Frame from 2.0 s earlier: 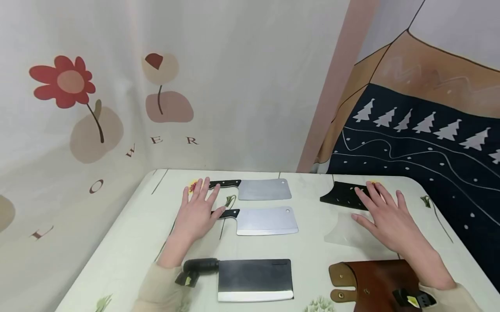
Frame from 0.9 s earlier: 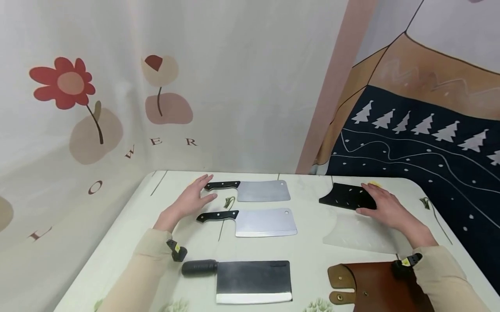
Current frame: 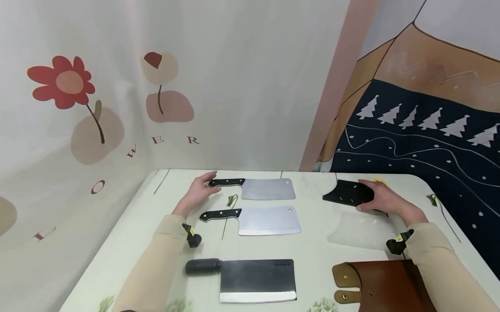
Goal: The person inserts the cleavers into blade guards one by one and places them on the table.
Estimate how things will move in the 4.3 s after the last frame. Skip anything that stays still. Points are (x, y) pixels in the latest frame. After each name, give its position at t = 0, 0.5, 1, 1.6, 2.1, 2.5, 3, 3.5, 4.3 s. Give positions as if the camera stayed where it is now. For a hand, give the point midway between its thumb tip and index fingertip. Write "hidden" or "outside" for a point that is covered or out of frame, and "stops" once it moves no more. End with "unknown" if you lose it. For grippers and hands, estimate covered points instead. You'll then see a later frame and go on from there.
black slotted blade guard: (352, 194) (350, 191) (349, 189) (349, 191) (345, 192) (340, 195) (332, 198) (326, 200) (322, 201)
left hand: (210, 180) (212, 178) (216, 181) (216, 183) stops
right hand: (352, 195) (346, 190) (343, 191) (344, 191) (340, 192) (336, 196) (329, 199) (323, 202) (319, 202)

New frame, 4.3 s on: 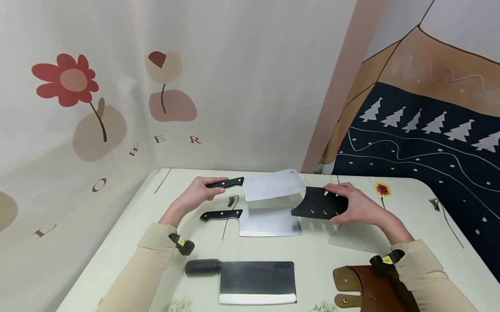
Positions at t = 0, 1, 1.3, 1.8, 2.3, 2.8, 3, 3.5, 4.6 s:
black-handled cleaver with curved steel blade: (257, 185) (257, 192) (256, 195) (255, 201) (257, 197) (253, 205) (253, 205) (251, 200) (254, 201)
black slotted blade guard: (324, 204) (325, 198) (325, 200) (325, 207) (324, 201) (317, 211) (316, 212) (312, 206) (313, 206)
left hand: (219, 186) (218, 192) (218, 194) (217, 197) (221, 192) (218, 196) (218, 195) (216, 194) (220, 192)

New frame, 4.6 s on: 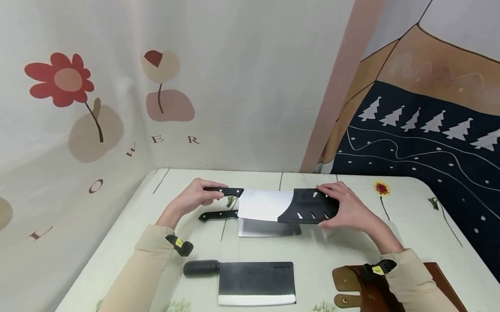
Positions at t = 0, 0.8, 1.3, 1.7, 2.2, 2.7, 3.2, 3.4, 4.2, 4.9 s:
black-handled cleaver with curved steel blade: (252, 201) (252, 207) (258, 201) (256, 204) (259, 203) (262, 205) (268, 200) (269, 200) (264, 203) (269, 200)
black slotted blade guard: (312, 206) (310, 214) (308, 207) (308, 209) (309, 209) (308, 210) (305, 204) stops
left hand: (218, 192) (218, 197) (223, 194) (222, 198) (225, 196) (228, 198) (236, 194) (237, 194) (233, 196) (237, 194)
right hand: (311, 206) (309, 213) (308, 206) (307, 209) (309, 207) (307, 208) (306, 203) stops

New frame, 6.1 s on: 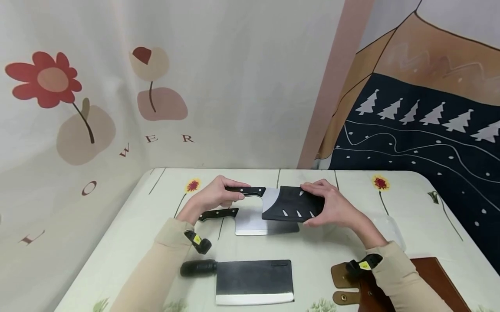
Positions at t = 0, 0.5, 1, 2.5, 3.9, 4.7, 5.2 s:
black-handled cleaver with curved steel blade: (270, 197) (274, 193) (280, 182) (276, 184) stops
black slotted blade guard: (296, 205) (297, 199) (301, 188) stops
left hand: (241, 194) (246, 190) (239, 180) (233, 181) (196, 209) (202, 215) (202, 211)
right hand: (296, 204) (297, 199) (300, 188) (299, 184) (353, 217) (358, 231) (355, 232)

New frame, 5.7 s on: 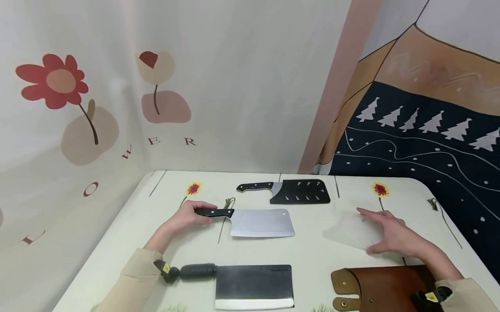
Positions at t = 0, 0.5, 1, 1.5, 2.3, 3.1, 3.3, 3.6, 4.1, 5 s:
black-handled cleaver with rectangular silver blade: (247, 221) (247, 225) (247, 219) (249, 210) (249, 208) (249, 207) (249, 208) (249, 207) (250, 208) (252, 216)
translucent white blade guard: (357, 231) (356, 228) (351, 228) (339, 227) (323, 233) (319, 232) (319, 232) (320, 232) (321, 231) (325, 222)
right hand: (355, 232) (354, 228) (345, 227) (332, 226) (317, 231) (315, 231) (315, 232) (315, 232) (315, 231) (319, 222)

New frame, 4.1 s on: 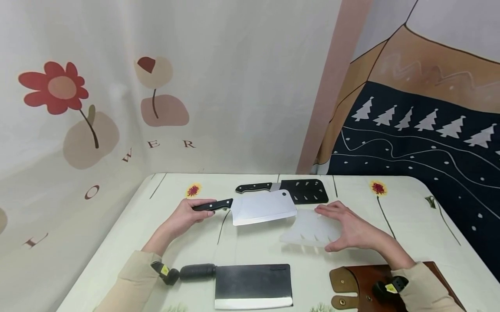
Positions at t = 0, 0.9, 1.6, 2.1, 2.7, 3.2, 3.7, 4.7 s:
black-handled cleaver with rectangular silver blade: (248, 208) (251, 216) (243, 227) (241, 225) (244, 219) (242, 220) (242, 223) (246, 227)
translucent white blade guard: (313, 228) (318, 220) (314, 231) (314, 228) (309, 221) (310, 223) (309, 228) (304, 232)
left hand: (207, 209) (208, 218) (203, 223) (203, 220) (205, 214) (203, 217) (205, 218) (209, 219)

